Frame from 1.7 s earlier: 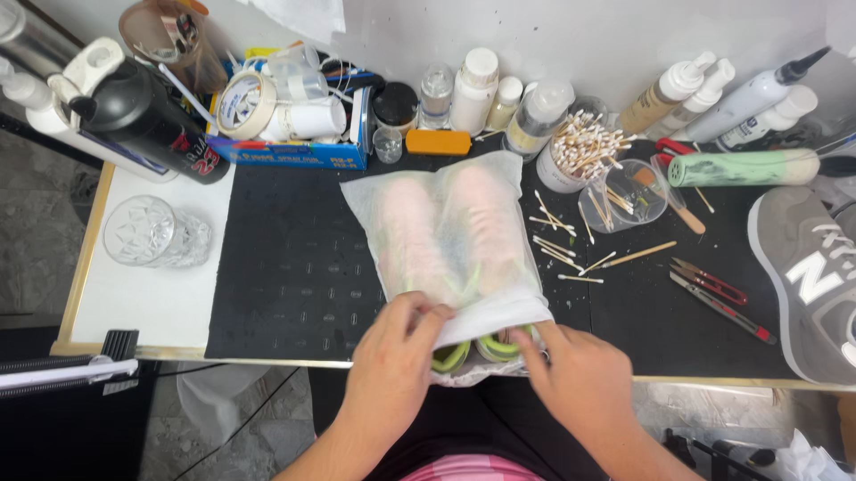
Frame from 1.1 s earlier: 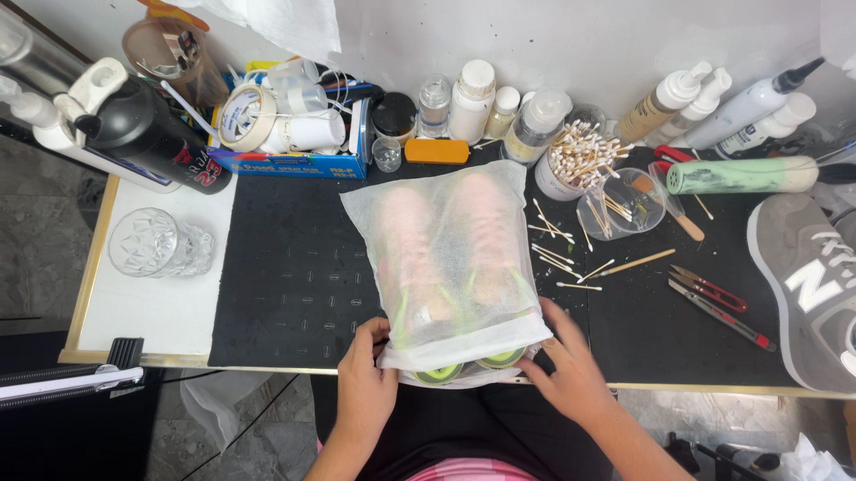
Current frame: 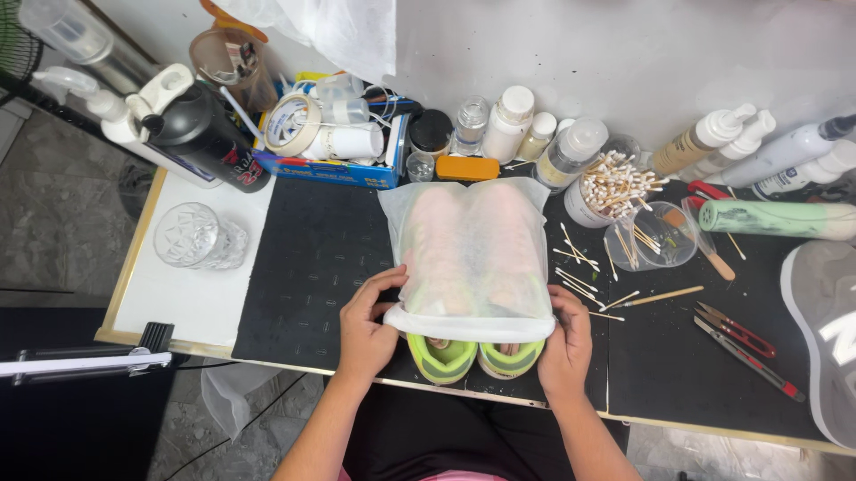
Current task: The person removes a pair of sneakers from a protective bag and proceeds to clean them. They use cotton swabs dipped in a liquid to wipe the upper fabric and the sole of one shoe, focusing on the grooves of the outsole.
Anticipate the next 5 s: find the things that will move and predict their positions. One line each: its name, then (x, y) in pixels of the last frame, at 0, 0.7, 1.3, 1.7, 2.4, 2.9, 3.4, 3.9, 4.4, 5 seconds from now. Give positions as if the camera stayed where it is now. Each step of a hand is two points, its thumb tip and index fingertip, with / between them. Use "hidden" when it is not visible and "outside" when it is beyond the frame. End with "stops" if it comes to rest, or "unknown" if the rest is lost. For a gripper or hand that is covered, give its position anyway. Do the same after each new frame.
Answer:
white translucent shoe bag: (471, 258) (463, 257) (471, 294) (468, 289) (462, 299) (465, 316) (457, 308) (456, 293) (453, 289) (453, 264)
pink and green sneaker (left shoe of the pair): (439, 287) (432, 285) (435, 310) (430, 314) (426, 332) (427, 348) (421, 347) (417, 329) stops
pink and green sneaker (right shoe of the pair): (508, 283) (503, 279) (509, 310) (508, 311) (502, 326) (504, 346) (494, 337) (504, 327) stops
left hand: (397, 306)/(406, 278) (378, 250)/(372, 231) (401, 231)/(404, 247) (386, 214)/(391, 214) (397, 258)/(381, 233) (403, 270)/(403, 269) (388, 237)/(383, 240) (382, 248)/(371, 236) (384, 252)/(375, 256) (391, 252)/(371, 260)
right hand: (554, 316)/(549, 298) (555, 259)/(542, 246) (546, 241)/(546, 258) (562, 219)/(558, 226) (527, 277)/(535, 251) (542, 249)/(548, 251) (517, 258)/(521, 262) (523, 248)/(537, 236) (522, 247)/(525, 252) (519, 253)/(527, 249)

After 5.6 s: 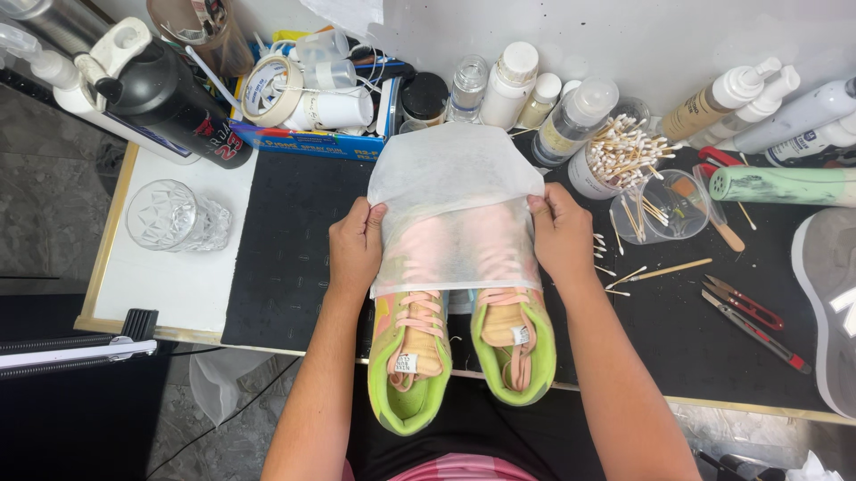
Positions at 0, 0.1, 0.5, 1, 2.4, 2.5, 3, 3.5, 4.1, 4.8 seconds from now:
white translucent shoe bag: (455, 211) (459, 209) (462, 200) (530, 159) (848, 332) (795, 280) (820, 225) (847, 163) stops
pink and green sneaker (left shoe of the pair): (412, 321) (412, 321) (412, 321) (412, 321) (412, 321) (412, 321) (441, 325) (390, 304) (346, 256) (329, 276)
pink and green sneaker (right shoe of the pair): (506, 301) (506, 301) (506, 301) (506, 301) (506, 301) (506, 301) (506, 301) (506, 301) (516, 307) (471, 319)
left hand: (382, 204)/(373, 219) (386, 201)/(379, 216) (380, 174)/(384, 179) (458, 228)/(465, 208) (659, 322)/(695, 277) (645, 334)/(684, 269) (419, 383)/(431, 290) (358, 333)/(366, 271) (303, 318)/(308, 262) (425, 341)/(442, 295)
right hand: (534, 200)/(533, 198) (533, 195)/(526, 198) (528, 189)/(532, 192) (517, 248)/(568, 178) (661, 312)/(686, 280) (721, 290)/(740, 268) unknown

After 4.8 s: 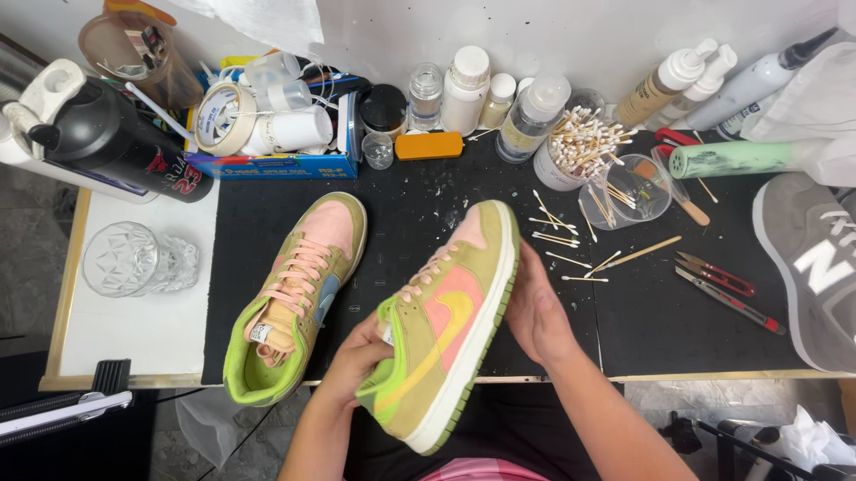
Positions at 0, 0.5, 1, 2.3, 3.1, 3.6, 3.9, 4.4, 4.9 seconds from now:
pink and green sneaker (right shoe of the pair): (441, 321) (436, 274) (444, 266) (433, 269) (431, 270) (430, 271) (438, 279) (452, 307) (460, 309)
left hand: (402, 348)/(416, 299) (363, 340)/(358, 272) (398, 331)/(372, 292) (414, 295)/(390, 238) (405, 293)/(391, 239) (401, 291)/(380, 247) (428, 342)/(408, 276) (394, 340)/(427, 305) (408, 373)/(444, 317)
right hand: (539, 288)/(515, 232) (511, 254)/(521, 193) (512, 284)/(548, 189) (473, 309)/(475, 264) (484, 308)/(467, 272) (493, 292)/(500, 247) (498, 284)/(512, 234) (525, 298)/(546, 241) (535, 295)/(543, 249)

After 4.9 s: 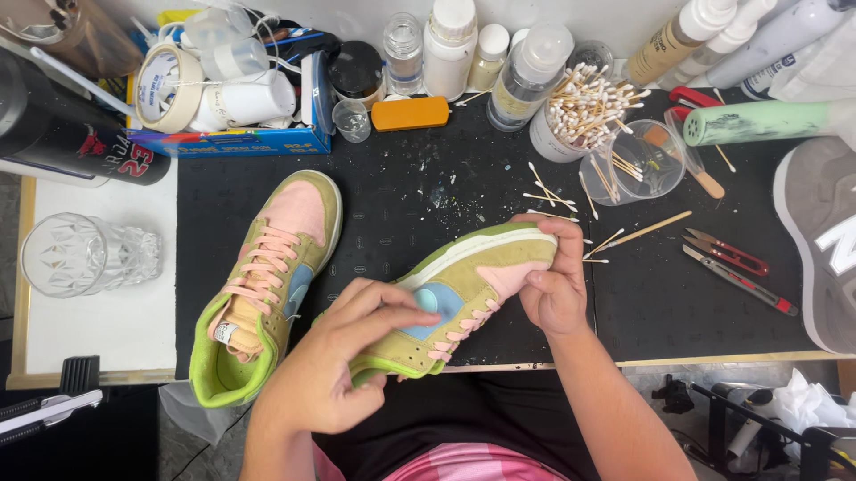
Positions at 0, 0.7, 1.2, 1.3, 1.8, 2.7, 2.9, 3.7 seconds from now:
pink and green sneaker (right shoe of the pair): (448, 301) (420, 300) (421, 319) (425, 318) (424, 309) stops
small clear glass bottle: (404, 53) (404, 53) (404, 53) (404, 53) (404, 53) (405, 39) (416, 79) (466, 134)
left hand: (390, 374)/(429, 313) (428, 301)/(412, 231) (423, 295)/(395, 259) (424, 296)/(397, 262) (417, 194)/(379, 159) (432, 58)/(394, 25) (436, 93)/(402, 59) (466, 160)/(445, 101)
right hand: (533, 277)/(543, 225) (588, 173)/(596, 164) (575, 154)/(585, 139) (574, 150)/(587, 135) (589, 152)/(605, 128) (574, 278)/(576, 264) (571, 273)/(578, 260) (583, 266)/(568, 252)

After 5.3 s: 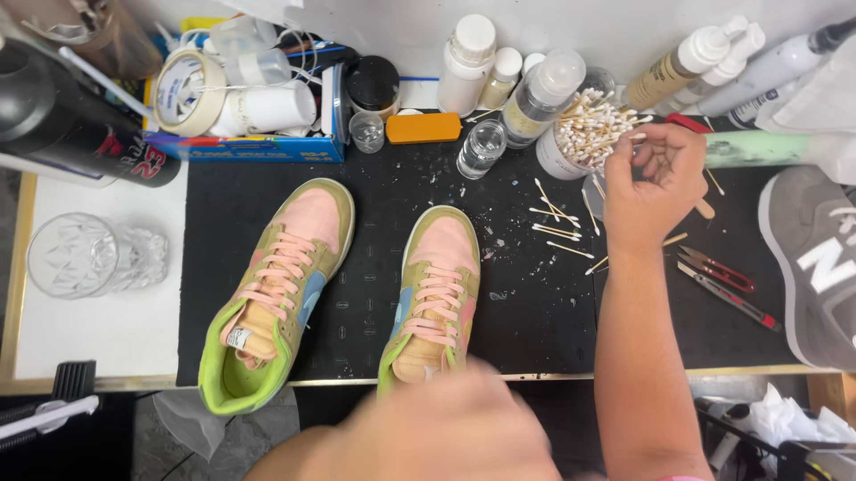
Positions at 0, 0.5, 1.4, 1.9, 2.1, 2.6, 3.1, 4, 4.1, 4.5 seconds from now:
pink and green sneaker (right shoe of the pair): (433, 305) (429, 327) (428, 324) (430, 326) (432, 329) (435, 327) (440, 328) stops
cotton swab with wooden stick: (634, 138) (636, 182) (573, 182) (536, 182) (515, 130) (504, 122) (500, 199) (469, 254) (463, 257) (469, 252)
left hand: outside (435, 226)/(450, 202) (433, 207)/(444, 198) (436, 218)/(446, 199) (434, 220)/(443, 205) (430, 216)/(434, 205) (414, 238)/(437, 203) (440, 245)/(437, 211) stops
right hand: (628, 140)/(647, 140) (613, 157)/(629, 151) (567, 266)/(569, 257) (539, 186)/(551, 146) (526, 125)/(544, 105) (511, 120)/(519, 105) (522, 198)/(537, 191) (480, 253)/(493, 244) stops

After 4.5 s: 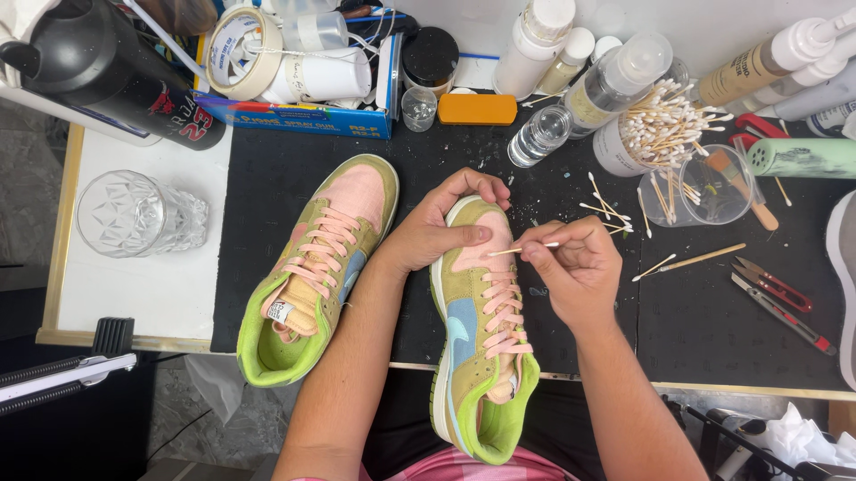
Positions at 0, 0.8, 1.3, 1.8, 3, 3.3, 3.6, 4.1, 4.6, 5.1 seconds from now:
cotton swab with wooden stick: (522, 249) (515, 249) (510, 248) (498, 248) (562, 231) (604, 134) (576, 124) (519, 243) (505, 247) (499, 251)
left hand: (491, 237)/(489, 203) (493, 238)/(490, 203) (487, 235)/(484, 203) (482, 232)/(477, 203) (458, 229)/(484, 209) (441, 242)/(491, 216) (448, 249)/(492, 228) (458, 244)/(486, 232) (469, 238)/(488, 233) (465, 239)/(486, 234)
right hand: (530, 248)/(549, 241) (525, 247)/(545, 241) (520, 248)/(539, 242) (508, 245)/(525, 238) (579, 229)/(589, 227) (617, 134)/(637, 139) (578, 122)/(592, 121) (529, 244)/(542, 235) (510, 248)/(525, 239) (498, 251)/(512, 243)

